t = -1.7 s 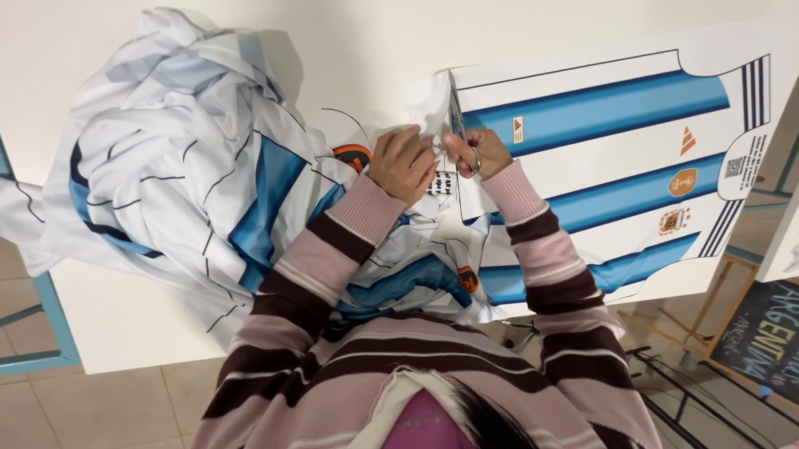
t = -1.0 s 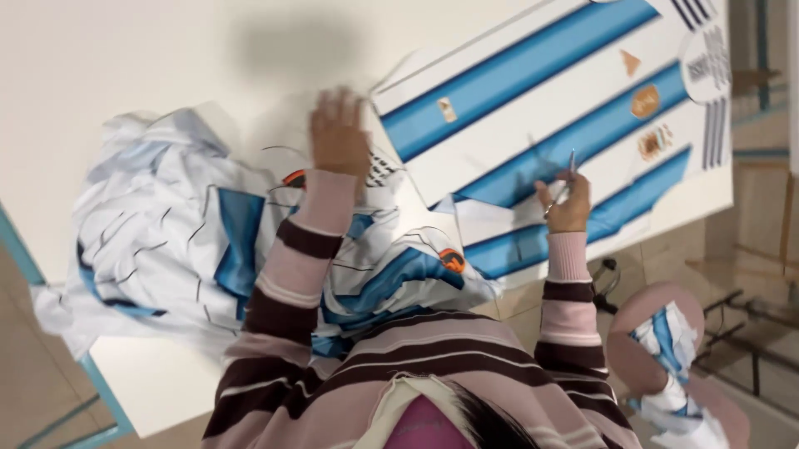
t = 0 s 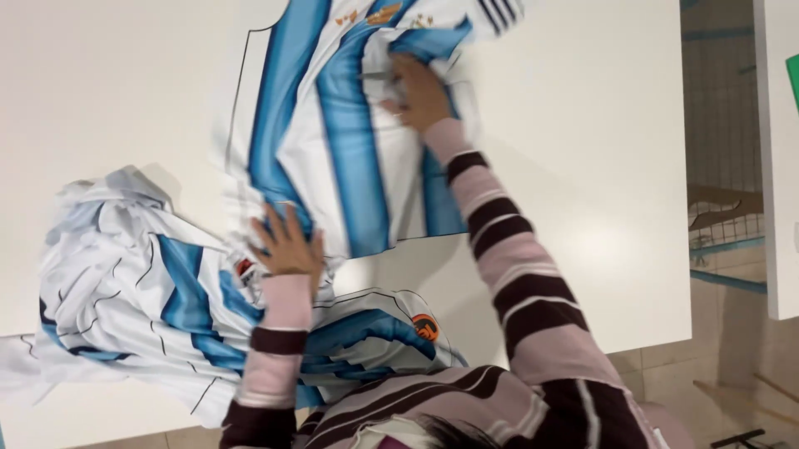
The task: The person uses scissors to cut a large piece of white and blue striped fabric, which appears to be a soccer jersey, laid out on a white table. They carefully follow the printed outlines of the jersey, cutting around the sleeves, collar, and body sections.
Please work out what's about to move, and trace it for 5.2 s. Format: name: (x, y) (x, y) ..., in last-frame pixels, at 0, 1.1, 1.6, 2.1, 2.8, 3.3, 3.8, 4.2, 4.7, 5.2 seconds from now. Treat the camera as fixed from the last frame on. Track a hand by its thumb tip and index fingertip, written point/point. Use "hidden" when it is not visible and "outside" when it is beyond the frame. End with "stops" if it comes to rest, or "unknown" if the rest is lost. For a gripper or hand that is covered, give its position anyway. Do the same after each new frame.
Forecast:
metal scissors: (395, 82) (500, 231) (366, 283) (370, 277) (370, 272) (372, 269) (370, 261) (369, 257) (369, 255) (369, 244)
blue and white striped jersey panel: (362, 112) (412, 177) stops
left hand: (321, 233)/(287, 204) (346, 270)/(339, 256) (340, 261)/(343, 253) (340, 264)/(344, 254) (342, 265)/(346, 258) (342, 270)/(345, 259) (346, 270)/(344, 261) stops
right hand: (383, 103)/(391, 55) (488, 223)/(489, 212) (359, 307)/(365, 313) (358, 295)/(368, 305) (358, 288)/(368, 304) (358, 284)/(372, 299) (357, 272)/(368, 292) (355, 269)/(367, 285) (356, 266)/(369, 285) (354, 255)/(368, 273)

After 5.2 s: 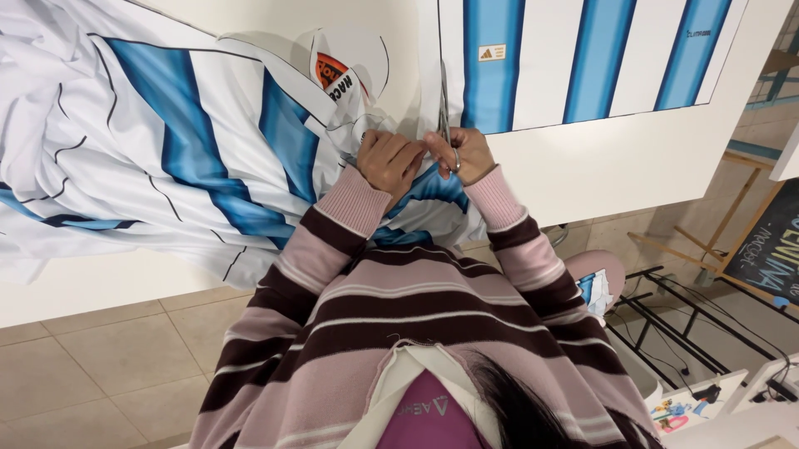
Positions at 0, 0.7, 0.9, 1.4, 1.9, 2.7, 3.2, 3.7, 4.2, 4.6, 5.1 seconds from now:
metal scissors: (446, 121) (450, 101) (450, 102) (453, 84) (453, 81) (455, 62) (532, 89) (552, 147) (461, 172) (477, 176) (466, 179)
blue and white striped jersey panel: (597, 42) (597, 42) (597, 42) (597, 42) (597, 42) (597, 42) (597, 42) (595, 43) (596, 61) stops
left hand: (417, 153)/(418, 147) (421, 157)/(425, 151) (421, 157)/(426, 150) (424, 159)/(427, 152) (425, 158)/(429, 151) (425, 162)/(430, 154) (389, 129)/(387, 125) (409, 196)/(404, 184) (410, 119)/(416, 116) (417, 132)/(423, 124) (423, 171)/(406, 154)
right hand: (426, 134)/(437, 158) (433, 115)/(444, 141) (431, 117)/(444, 144) (435, 97)/(446, 128) (435, 98)/(449, 126) (437, 74)/(449, 108) (493, 103)/(527, 74) (511, 163)/(560, 136) (454, 186)/(456, 186) (465, 200)/(464, 190) (458, 212)/(456, 193)

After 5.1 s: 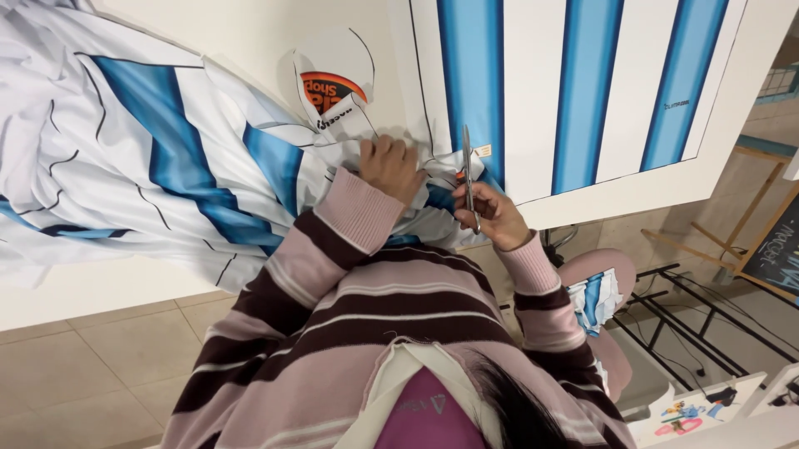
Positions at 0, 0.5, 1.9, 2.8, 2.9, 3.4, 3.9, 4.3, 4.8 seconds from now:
metal scissors: (468, 181) (446, 179) (445, 139) (447, 122) (447, 121) (448, 103) (448, 88) (449, 83) (449, 62)
crumpled white and blue printed fabric: (178, 156) (184, 140) (195, 141) stops
left hand: (424, 172)/(407, 155) (411, 199)/(400, 198) (414, 207)/(406, 208) (415, 211)/(410, 209) (416, 210)/(409, 209) (415, 212)/(408, 210) stops
right hand: (459, 215)/(458, 196) (441, 199)/(440, 203) (432, 157)/(439, 174) (431, 142)/(440, 156) (432, 140)/(440, 155) (432, 120)/(442, 143) (432, 104)/(442, 129) (431, 100)/(442, 121) (433, 78)/(443, 107)

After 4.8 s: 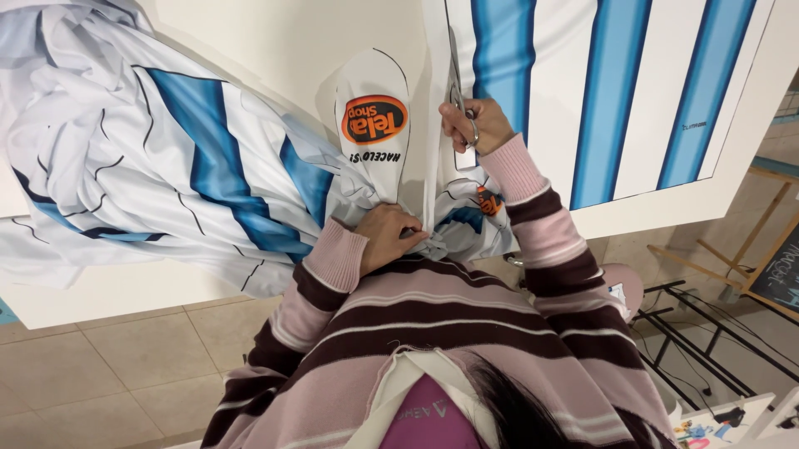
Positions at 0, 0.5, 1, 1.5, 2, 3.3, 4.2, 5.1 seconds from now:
metal scissors: (456, 90) (456, 88) (456, 59) (458, 61) (462, 43) (468, 14) (551, 74) (659, 124)
blue and white striped jersey panel: (612, 81) (612, 81) (612, 81) (612, 81) (612, 81) (612, 81) (633, 38) (658, 44)
crumpled white and blue printed fabric: (218, 168) (218, 168) (218, 168) (218, 168) (218, 168) (218, 168) (221, 183) (389, 208)
left hand: (424, 237)/(416, 235) (424, 237)/(416, 237) (424, 236)/(416, 235) (426, 239)/(419, 237) (430, 241)/(427, 239) (432, 246)/(425, 242) (257, 198)/(225, 185) outside
right hand: (440, 105)/(451, 132) (439, 103)/(454, 127) (439, 78)/(450, 108) (440, 77)/(461, 106) (442, 58)/(460, 93) (446, 23)/(467, 61) (507, 105)/(549, 76) (636, 117)/(690, 119)

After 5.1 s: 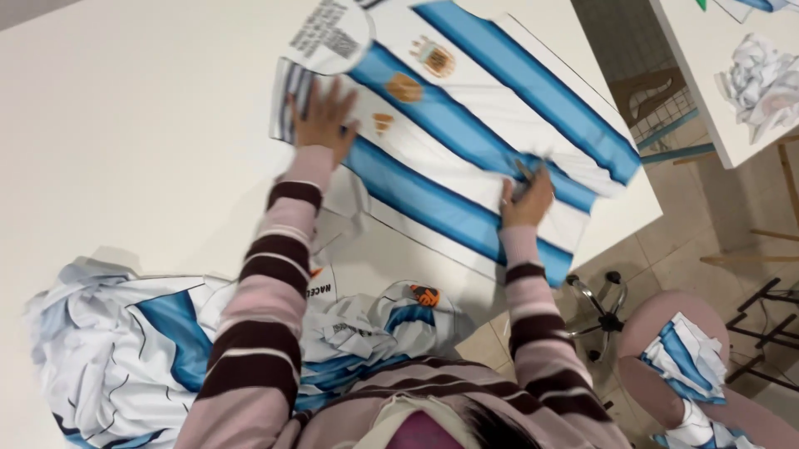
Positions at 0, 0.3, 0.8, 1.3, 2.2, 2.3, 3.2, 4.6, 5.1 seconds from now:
metal scissors: (524, 178) (459, 80) (439, 67) (513, 110) (389, 284) (388, 291) (382, 267) (385, 266) (374, 256)
blue and white striped jersey panel: (468, 137) (380, 76) (342, 87) (377, 112) (336, 172) stops
left hand: (358, 122)/(354, 89) (265, 121)/(245, 89) (272, 186)/(245, 163) (295, 184)/(270, 160) (344, 280)/(326, 258) (339, 273)/(326, 260) (330, 270)/(324, 263) stops
right hand: (506, 181)/(541, 166) (445, 93)/(468, 69) (422, 83)/(440, 60) (502, 105)/(514, 90) (390, 296)/(387, 289) (390, 305)/(389, 303) (378, 284)/(384, 290) (383, 287)/(396, 291) (371, 274)/(385, 281)

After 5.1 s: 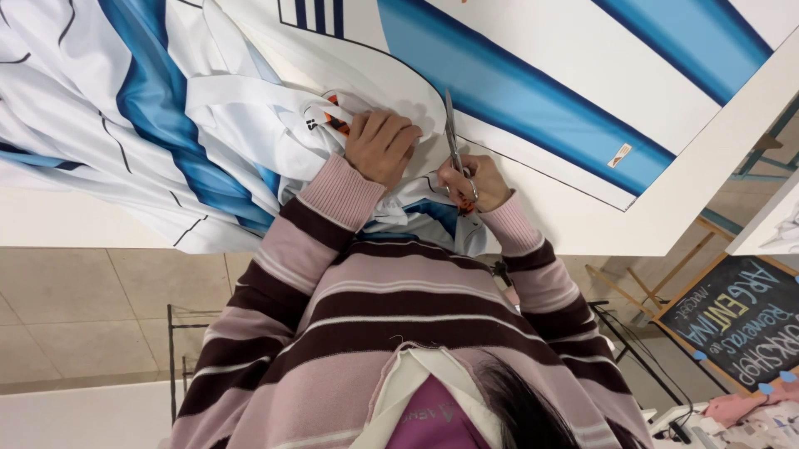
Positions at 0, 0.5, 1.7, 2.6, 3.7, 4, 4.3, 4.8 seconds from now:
metal scissors: (456, 152) (465, 153) (478, 125) (473, 118) (461, 98) (466, 96) (467, 93) (457, 85)
right hand: (442, 172)/(444, 184) (449, 182)/(457, 185) (475, 163)/(484, 162) (470, 156)/(480, 154) (459, 139)/(471, 135) (465, 139)/(481, 134) (466, 137)/(484, 131) (450, 128)/(467, 118)

